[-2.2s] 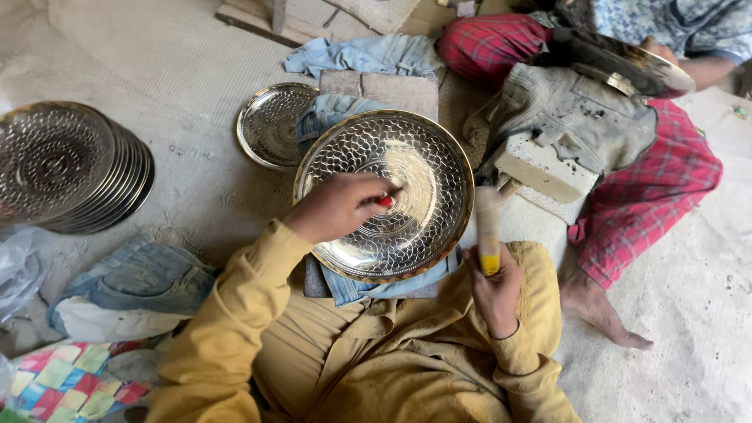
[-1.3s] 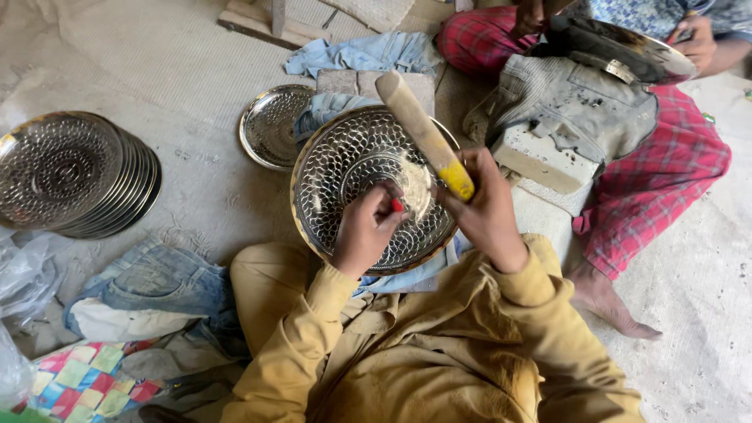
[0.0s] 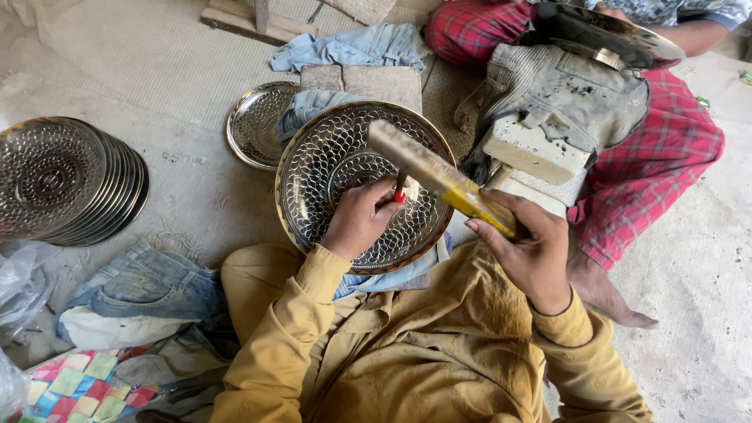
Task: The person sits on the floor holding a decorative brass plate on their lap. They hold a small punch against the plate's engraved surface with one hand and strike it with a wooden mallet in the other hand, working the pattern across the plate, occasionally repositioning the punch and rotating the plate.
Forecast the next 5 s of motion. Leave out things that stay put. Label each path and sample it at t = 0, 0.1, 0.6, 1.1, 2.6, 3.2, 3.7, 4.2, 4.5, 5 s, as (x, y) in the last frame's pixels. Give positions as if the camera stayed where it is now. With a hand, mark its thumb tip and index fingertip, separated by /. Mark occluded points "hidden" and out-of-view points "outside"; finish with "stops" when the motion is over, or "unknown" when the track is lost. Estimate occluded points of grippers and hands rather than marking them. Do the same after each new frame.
small metal punch with red band: (399, 196) (399, 197) (399, 198) (400, 201) (400, 208) (400, 210) (398, 213) stops
wooden mallet stick with yellow tape: (444, 180) (441, 188) (449, 175) (448, 185) (449, 202) (450, 203) (447, 206) (453, 205) (451, 209) (445, 210)
left hand: (404, 205)/(405, 185) (404, 205)/(402, 185) (400, 210)/(401, 186) (401, 210)/(408, 190) (399, 216)/(403, 203) (398, 220)/(402, 204) (398, 221)/(406, 201) (394, 224)/(402, 209) (394, 223)/(404, 205) (390, 223)/(399, 208)
right hand: (471, 226)/(485, 196) (470, 226)/(485, 196) (471, 224)/(487, 198) (471, 228)/(486, 202) (474, 239)/(491, 215) (469, 244)/(484, 221) (468, 247)/(485, 224) (470, 248)/(485, 227) (467, 252)/(483, 231) (464, 253)/(480, 231)

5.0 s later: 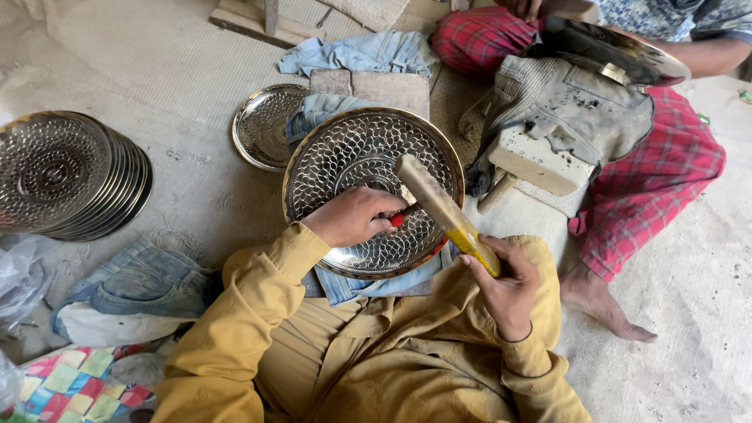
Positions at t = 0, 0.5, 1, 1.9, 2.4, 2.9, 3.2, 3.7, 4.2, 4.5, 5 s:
small metal punch with red band: (397, 220) (396, 220) (394, 220) (392, 221) (390, 221) (388, 220) (286, 211) (359, 206) (389, 192) (390, 198) (392, 201)
wooden mallet stick with yellow tape: (449, 217) (446, 220) (458, 218) (453, 217) (447, 219) (442, 222) (484, 219) (479, 223) (441, 169) (421, 172) (421, 178)
left hand: (394, 228)/(402, 214) (393, 230)/(403, 216) (389, 230)/(400, 215) (391, 231)/(403, 217) (387, 229)/(396, 222) (386, 231)/(396, 218) (306, 213)/(295, 194) (373, 214)/(360, 195) (398, 200)/(391, 187) (396, 205)/(388, 198) (397, 208)/(391, 200)
right hand: (466, 261)/(482, 239) (467, 261)/(485, 241) (466, 261)/(483, 242) (461, 257)/(469, 238) (462, 260)/(471, 240) (459, 261)/(466, 241) (471, 265)/(476, 256) (448, 259)/(456, 252) (470, 198)/(482, 179) (481, 189)/(473, 163) (483, 196)/(472, 165)

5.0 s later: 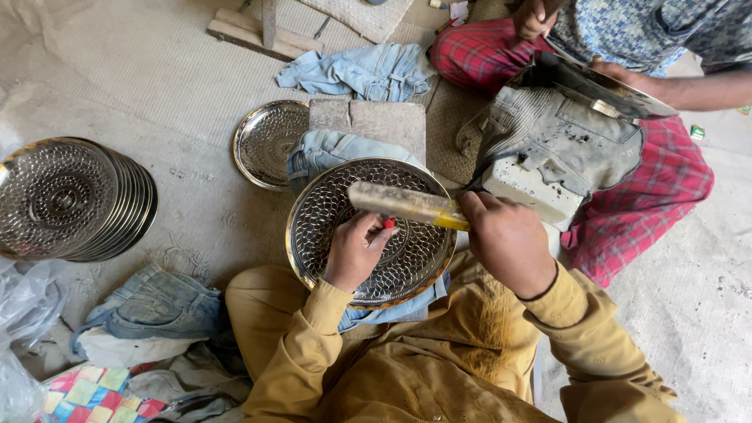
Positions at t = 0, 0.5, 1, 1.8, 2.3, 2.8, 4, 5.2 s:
small metal punch with red band: (389, 223) (391, 226) (392, 228) (396, 230) (398, 232) (398, 235) (400, 238) (402, 240)
wooden mallet stick with yellow tape: (417, 207) (422, 203) (420, 209) (431, 206) (433, 211) (432, 217) (462, 230) (476, 243)
left hand: (394, 231)/(389, 223) (392, 234)/(391, 221) (393, 236)/(391, 225) (395, 236)/(395, 224) (396, 239)/(399, 224) (396, 239)/(396, 231) (399, 244)/(404, 227) (399, 246)/(405, 237)
right hand: (476, 225)/(466, 196) (476, 227)/(463, 195) (472, 234)/(462, 205) (469, 236)/(461, 209) (472, 242)/(468, 216) (467, 244)/(467, 224) (474, 257)/(479, 246) (482, 271)/(491, 264)

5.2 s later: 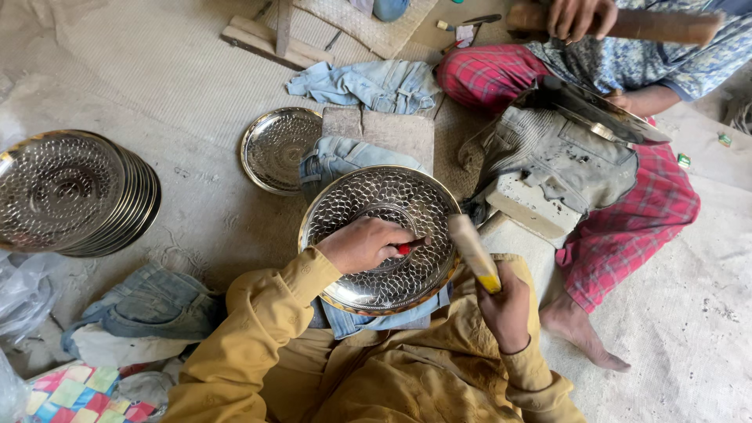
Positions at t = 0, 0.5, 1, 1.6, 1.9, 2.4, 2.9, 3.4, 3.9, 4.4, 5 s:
small metal punch with red band: (404, 249) (405, 249) (405, 247) (403, 250) (403, 250) (346, 220) (366, 229) (389, 230) (389, 230) (393, 233) (394, 234)
wooden mallet stick with yellow tape: (476, 255) (466, 259) (463, 259) (466, 266) (461, 265) (472, 242) (356, 193) (409, 210) (410, 213) (413, 214) (418, 210)
left hand: (401, 255)/(407, 246) (399, 257)/(412, 244) (399, 257)/(407, 252) (397, 254)/(407, 252) (396, 254)/(409, 253) (358, 230)/(354, 209) (378, 238)/(369, 223) (396, 235)/(387, 231) (394, 238)/(387, 236) (395, 240)/(390, 235) (396, 242)/(397, 230)
right hand: (480, 283)/(490, 277) (477, 284)/(488, 280) (479, 288)/(482, 278) (475, 290)/(482, 286) (477, 291)/(482, 283) (455, 261)/(463, 257) (407, 186)/(401, 169) (461, 230)/(457, 207) (466, 229)/(461, 207) (466, 227)/(462, 207) (471, 231)/(462, 207)

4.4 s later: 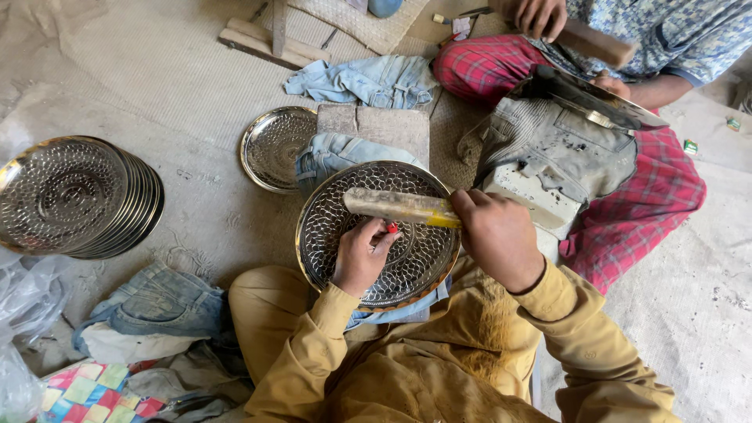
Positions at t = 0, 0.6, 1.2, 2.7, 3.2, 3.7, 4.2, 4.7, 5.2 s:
small metal punch with red band: (392, 228) (394, 229) (397, 231) (401, 235) (402, 238) (402, 240) stops
wooden mallet stick with yellow tape: (410, 208) (416, 205) (423, 205) (440, 219) (444, 226) (460, 229) (460, 235) (452, 239) (459, 247)
left hand: (394, 235)/(390, 231) (396, 237)/(396, 225) (398, 238)/(396, 228) (400, 241)/(402, 229) (402, 244)/(404, 230) (402, 246)/(406, 232) (401, 248)/(409, 233) (402, 250)/(410, 240) (400, 252)/(409, 240)
right hand: (464, 220)/(459, 199) (469, 224)/(459, 200) (470, 229)/(462, 210) (474, 250)/(476, 228) (473, 256)/(475, 231) (478, 262)/(482, 247) (474, 265)/(476, 253) (472, 267)/(477, 256) (475, 273)/(482, 267)

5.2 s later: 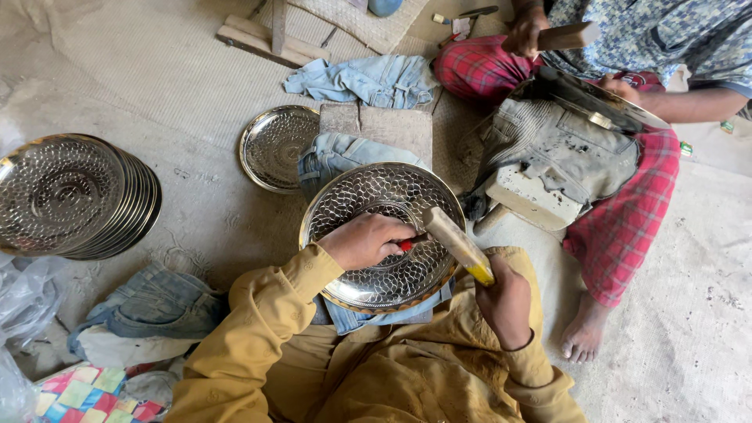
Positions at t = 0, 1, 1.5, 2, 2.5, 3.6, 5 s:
small metal punch with red band: (407, 246) (405, 247) (350, 230) (389, 230) (392, 228) (395, 229) (398, 233)
wooden mallet stick with yellow tape: (461, 248) (479, 262) (470, 220) (404, 192) (422, 199) (419, 209) (427, 211)
left hand: (402, 253)/(410, 240) (402, 256)/(408, 250) (359, 237)/(356, 220) (395, 235)/(390, 222) (396, 234)/(392, 224) (397, 236)/(394, 229) (398, 241)/(399, 228)
right hand: (476, 274)/(484, 268) (478, 281)/(483, 277) (472, 235)/(471, 229) (440, 189)/(449, 183) (471, 221)/(465, 196) (469, 223)/(466, 201) (475, 232)/(469, 210)

